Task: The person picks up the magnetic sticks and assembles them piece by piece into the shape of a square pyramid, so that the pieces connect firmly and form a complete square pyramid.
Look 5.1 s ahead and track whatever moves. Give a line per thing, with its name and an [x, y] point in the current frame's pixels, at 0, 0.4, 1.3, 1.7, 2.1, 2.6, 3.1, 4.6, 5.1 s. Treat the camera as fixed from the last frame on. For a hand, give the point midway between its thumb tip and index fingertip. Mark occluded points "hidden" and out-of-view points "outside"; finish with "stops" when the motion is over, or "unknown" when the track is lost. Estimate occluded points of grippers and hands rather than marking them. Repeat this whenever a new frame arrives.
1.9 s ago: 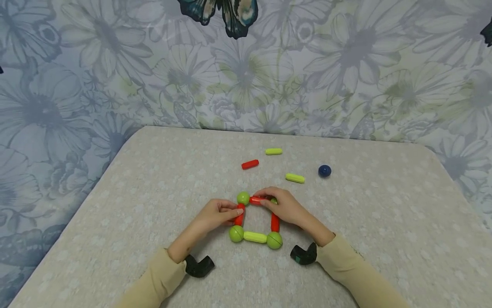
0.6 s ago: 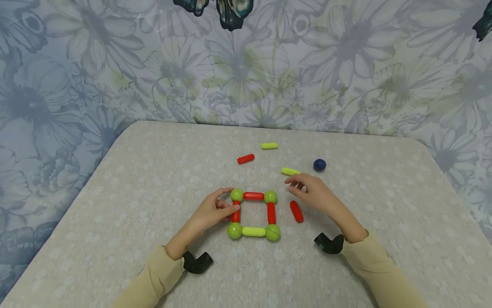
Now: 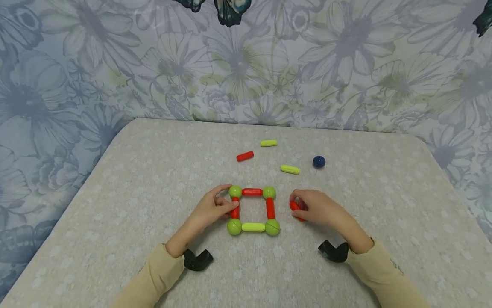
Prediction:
square frame of magnetic sticks and green balls: [253, 210] [253, 209] [255, 213] [255, 213] [256, 213] [258, 207] [260, 202] stops
red magnetic stick: [297, 210] [286, 199] [240, 217] [240, 218] [240, 218] [256, 218] [272, 210] [277, 212] [277, 212]
left hand: [230, 196] [228, 195] [229, 197] [228, 196] [232, 195] [230, 207] [236, 217] [240, 200] [239, 200]
right hand: [286, 209] [276, 195] [233, 215] [267, 212] [267, 230] [273, 205] [270, 185] [289, 162] [281, 163]

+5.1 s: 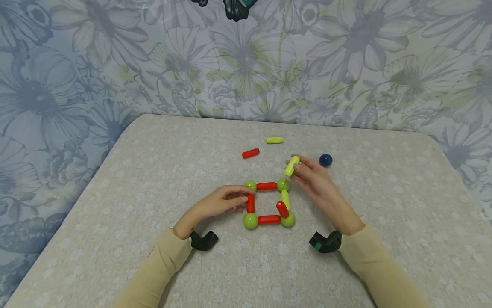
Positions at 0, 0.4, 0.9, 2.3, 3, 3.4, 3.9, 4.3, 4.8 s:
square frame of magnetic sticks and green balls: [268, 203] [268, 203] [269, 204] [267, 205] [270, 203] [277, 200] stops
red magnetic stick: [282, 210] [282, 210] [282, 210] [282, 210] [287, 204] [297, 192] stops
yellow-green magnetic stick: [292, 166] [270, 178] [243, 209] [245, 212] [253, 216] [282, 220] [295, 221] stops
left hand: [245, 197] [245, 197] [243, 197] [243, 199] [244, 190] [248, 204] [248, 192] [266, 136] [268, 141]
right hand: [287, 160] [265, 171] [234, 206] [279, 193] [281, 211] [290, 192] [291, 188] stops

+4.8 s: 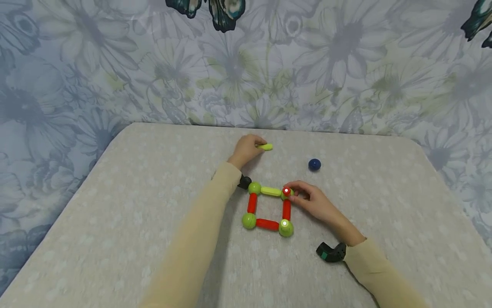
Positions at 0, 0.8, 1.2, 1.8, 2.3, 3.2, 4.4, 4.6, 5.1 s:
square frame of magnetic sticks and green balls: [269, 208] [269, 210] [270, 208] [269, 207] [268, 208] [269, 206] [257, 219] stops
yellow-green magnetic stick: [285, 225] [285, 225] [285, 225] [285, 225] [285, 225] [285, 225] [285, 225] [285, 225] [268, 228]
yellow-green magnetic stick: [265, 147] [253, 154] [252, 190] [250, 204] [247, 208] [247, 208] [247, 208] [247, 208] [244, 221]
red magnetic stick: [241, 159] [241, 159] [241, 159] [241, 159] [241, 159] [249, 176] [242, 190] [240, 193] [240, 193]
left hand: [259, 146] [249, 153] [248, 188] [248, 203] [238, 152] [245, 172] [239, 188] [227, 197] [244, 225]
right hand: [281, 192] [280, 192] [281, 192] [281, 191] [280, 192] [279, 191] [279, 193] [283, 216] [266, 236]

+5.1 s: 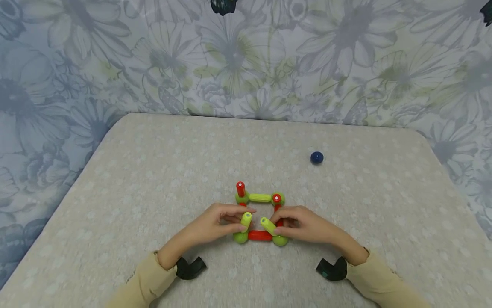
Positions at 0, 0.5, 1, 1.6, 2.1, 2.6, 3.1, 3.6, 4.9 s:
red magnetic stick: [277, 199] [277, 199] [277, 199] [274, 202] [268, 200] stops
red magnetic stick: [241, 189] [241, 189] [241, 189] [239, 191] [247, 200] stops
dark blue magnetic ball: [317, 157] [317, 157] [317, 157] [317, 157] [317, 157] [317, 157] [317, 157] [316, 162] [256, 207]
left hand: [245, 221] [248, 220] [248, 219] [238, 191] [243, 199] stops
right hand: [266, 232] [264, 230] [262, 230] [263, 202] [260, 199] [257, 199] [308, 158] [305, 161] [260, 209]

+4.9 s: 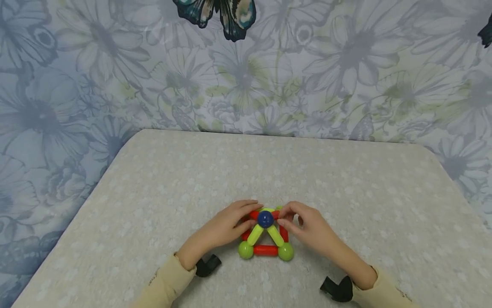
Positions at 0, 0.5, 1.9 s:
left hand: [253, 214] [257, 224] [254, 229]
right hand: [269, 221] [266, 241] [265, 243]

